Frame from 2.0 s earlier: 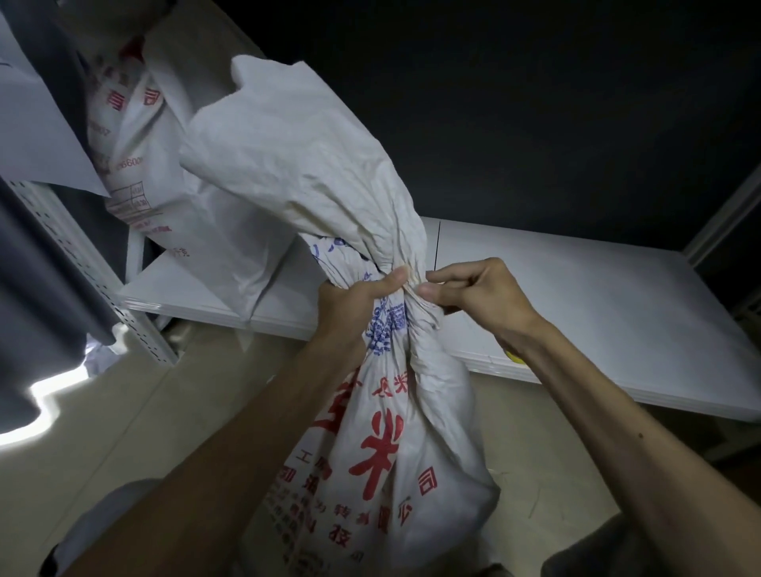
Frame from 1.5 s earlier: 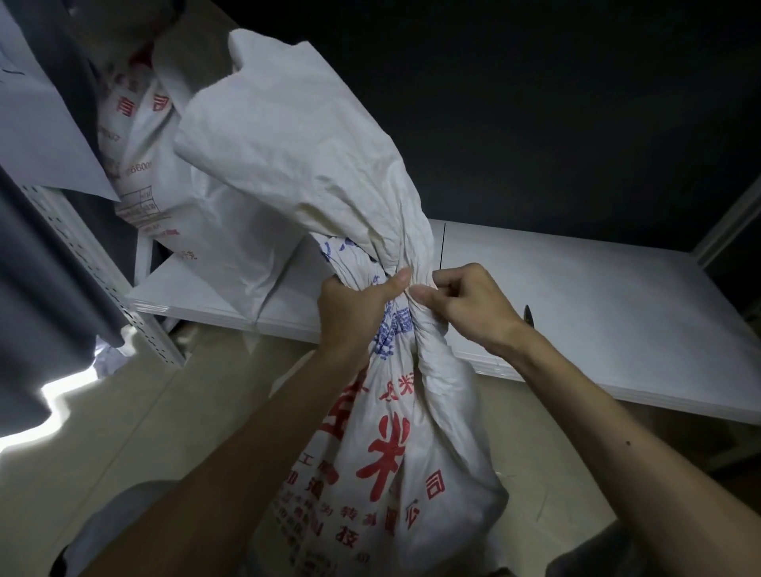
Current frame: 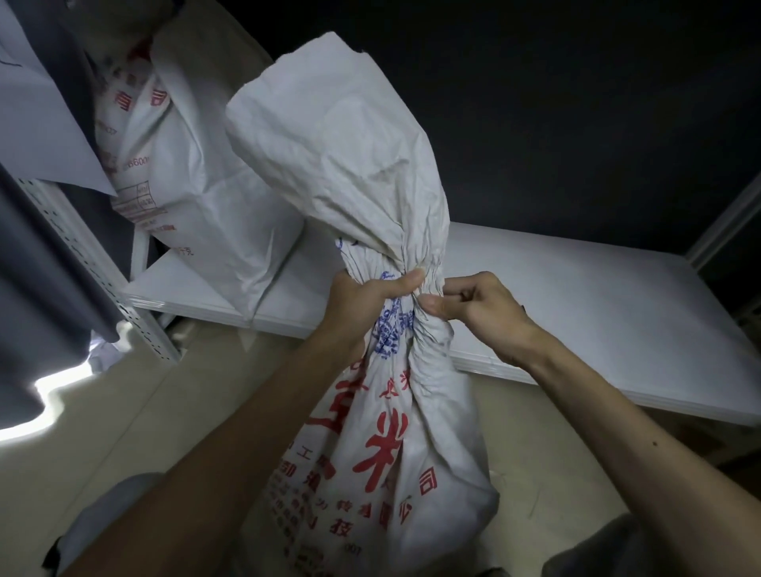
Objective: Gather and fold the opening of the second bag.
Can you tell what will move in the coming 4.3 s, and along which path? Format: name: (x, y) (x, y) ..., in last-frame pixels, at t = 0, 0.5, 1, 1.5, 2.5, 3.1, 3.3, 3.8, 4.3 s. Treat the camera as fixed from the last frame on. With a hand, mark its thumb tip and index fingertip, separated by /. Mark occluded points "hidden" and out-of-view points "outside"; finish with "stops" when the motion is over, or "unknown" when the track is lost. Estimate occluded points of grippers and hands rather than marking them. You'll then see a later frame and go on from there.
white woven sack with red and blue print: (398, 339) (399, 338) (387, 336) (395, 337) (404, 344) (410, 340) (410, 344) (393, 358) (400, 346)
left hand: (423, 281)/(404, 266) (410, 286)/(411, 280) (408, 273)/(377, 269) (419, 284)/(390, 272) (419, 279)/(395, 272) (421, 282)/(405, 278) (407, 285)/(409, 294) (404, 262)/(397, 301) (397, 269)/(405, 285)
right hand: (415, 298)/(463, 314) (436, 292)/(458, 311) (406, 285)/(401, 302) (408, 297)/(437, 320) (420, 290)/(424, 291) (428, 289)/(457, 316) (439, 289)/(459, 315) (421, 318)/(424, 324) (398, 288)/(436, 261)

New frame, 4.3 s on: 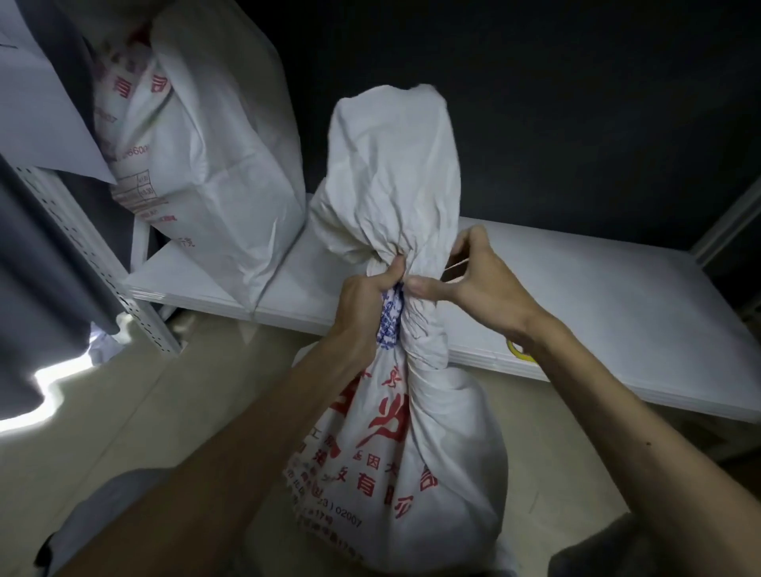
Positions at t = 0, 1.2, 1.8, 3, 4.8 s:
white woven sack with red and blue print: (407, 339) (396, 362) (363, 393) (375, 408) (379, 436)
left hand: (404, 261)/(412, 277) (408, 337)/(418, 320) (394, 372)/(402, 359) (401, 400)/(401, 386) (404, 389)/(396, 372)
right hand: (406, 280)/(444, 253) (406, 261)/(453, 228) (407, 312)/(395, 286) (427, 348)/(418, 327) (424, 351)/(419, 346)

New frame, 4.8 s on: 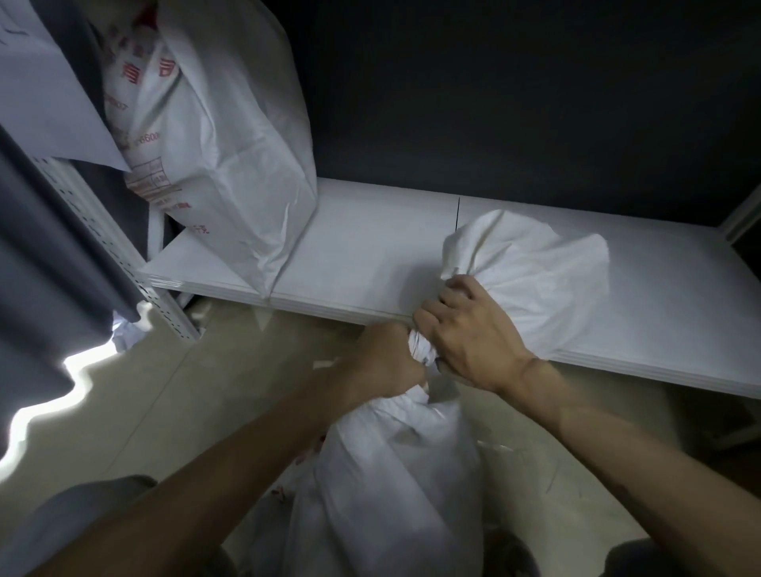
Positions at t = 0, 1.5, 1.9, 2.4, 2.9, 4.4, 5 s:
white woven sack with red and blue print: (398, 416) (401, 419) (408, 435) (411, 441) (400, 418) (421, 422) (430, 420)
left hand: (422, 370)/(413, 354) (442, 404)/(436, 387) (420, 365)/(413, 333) (425, 358)/(423, 320) (421, 373)/(421, 365) (430, 381)/(435, 374) (441, 388)/(445, 363)
right hand: (442, 332)/(437, 327) (427, 345)/(434, 333) (459, 366)/(444, 370) (467, 379)/(429, 346) (441, 349)/(434, 305) (464, 370)/(435, 316) (466, 301)/(455, 302)

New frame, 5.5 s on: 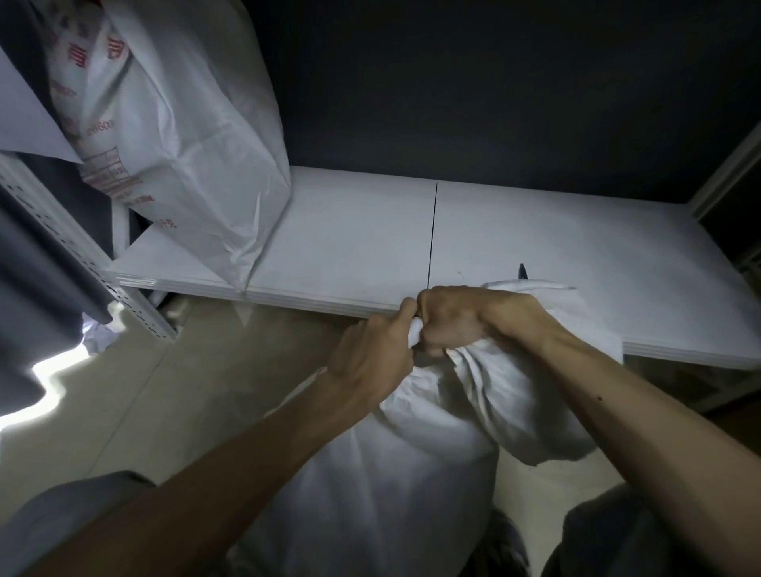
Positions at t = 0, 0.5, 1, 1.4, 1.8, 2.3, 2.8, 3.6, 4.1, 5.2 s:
white woven sack with red and blue print: (410, 410) (393, 406) (406, 408) (401, 412) (392, 416) (385, 430) (390, 425) (404, 425) (396, 422) (418, 412)
left hand: (399, 341)/(407, 313) (408, 375)/(415, 363) (411, 386)/(424, 366) (425, 370)/(409, 363) (382, 353)/(387, 333) (382, 376)/(401, 344) (409, 365)/(408, 346) (414, 357)/(411, 350) (417, 344)/(411, 346) (410, 365)/(406, 352)
right hand: (444, 324)/(461, 329) (417, 327)/(424, 283) (432, 305)/(425, 306) (437, 338)/(441, 327) (401, 339)/(408, 332) (416, 401)/(419, 394) (442, 393)/(432, 380) (435, 385)/(425, 357) (433, 352)/(434, 315) (440, 357)/(436, 336)

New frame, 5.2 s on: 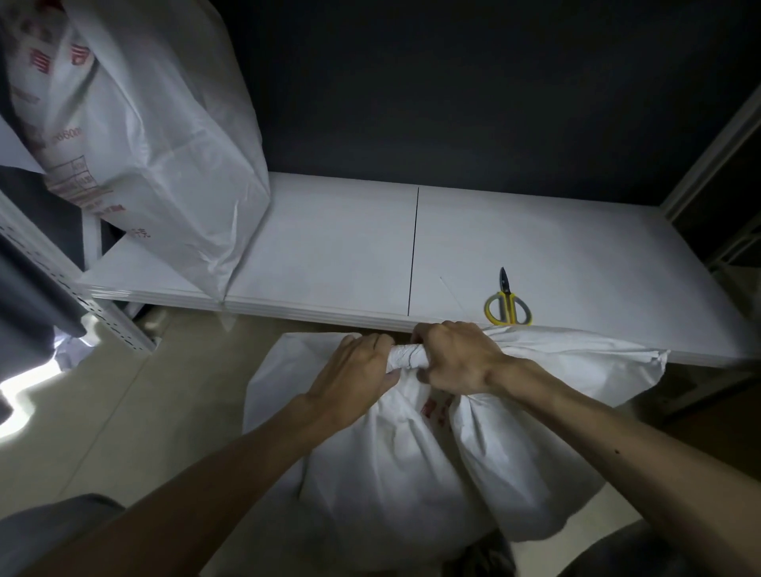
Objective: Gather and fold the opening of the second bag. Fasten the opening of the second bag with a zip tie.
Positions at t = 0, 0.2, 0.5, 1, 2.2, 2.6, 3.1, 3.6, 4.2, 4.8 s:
white woven sack with red and blue print: (398, 422) (404, 423) (419, 409) (435, 399) (441, 388) (444, 394) (425, 406) (427, 406) (430, 401) (429, 409)
thin white zip tie: (452, 295) (452, 295) (452, 295) (452, 295) (462, 306) (454, 295) (462, 300) (455, 297) (474, 309) (468, 337)
left hand: (391, 374)/(386, 361) (408, 365)/(398, 357) (417, 335)/(424, 326) (440, 299)/(451, 294) (438, 304)/(431, 302) (429, 298)/(427, 302) (444, 316)/(446, 317) (436, 312)/(450, 325) (459, 326)/(459, 328) (460, 345)/(459, 358)
right hand: (420, 366)/(415, 344) (414, 380)/(426, 356) (454, 363)/(461, 344) (469, 355)/(461, 331) (475, 346)/(464, 324) (457, 349)/(473, 323) (478, 353)/(475, 323) (473, 353)/(469, 324) (474, 349)/(470, 319) unknown

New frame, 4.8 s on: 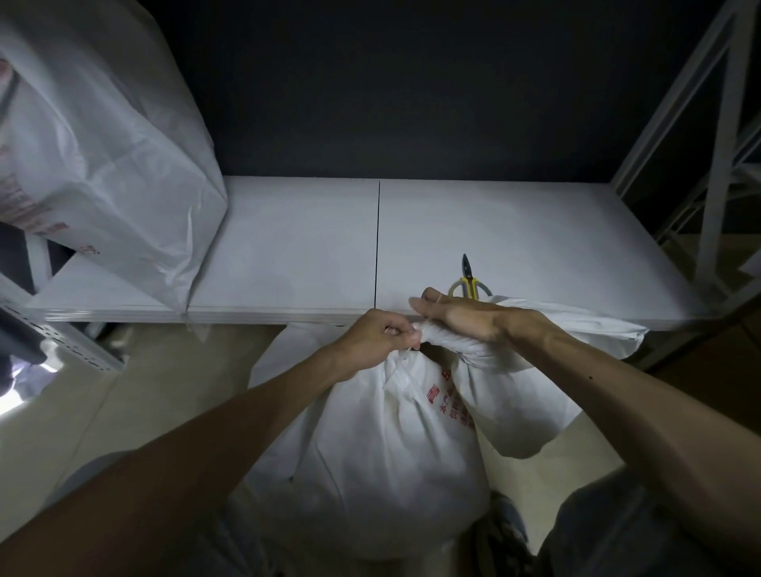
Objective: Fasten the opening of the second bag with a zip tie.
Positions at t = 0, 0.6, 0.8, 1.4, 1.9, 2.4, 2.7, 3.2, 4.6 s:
white woven sack with red and blue print: (392, 399) (388, 401) (391, 399) (379, 395) (376, 391) (376, 393) (376, 391) (379, 390) (388, 390)
thin white zip tie: (420, 326) (419, 352) (422, 343) (409, 350) (452, 397) (441, 393) (443, 393) (409, 328) (403, 303)
left hand: (418, 333)/(418, 347) (408, 344)/(425, 314) (410, 336)/(424, 328) (399, 327)/(392, 338) (400, 329)/(409, 321) (401, 328)/(407, 321) (401, 330)/(403, 319) (401, 331)/(398, 314) (401, 337)/(399, 306)

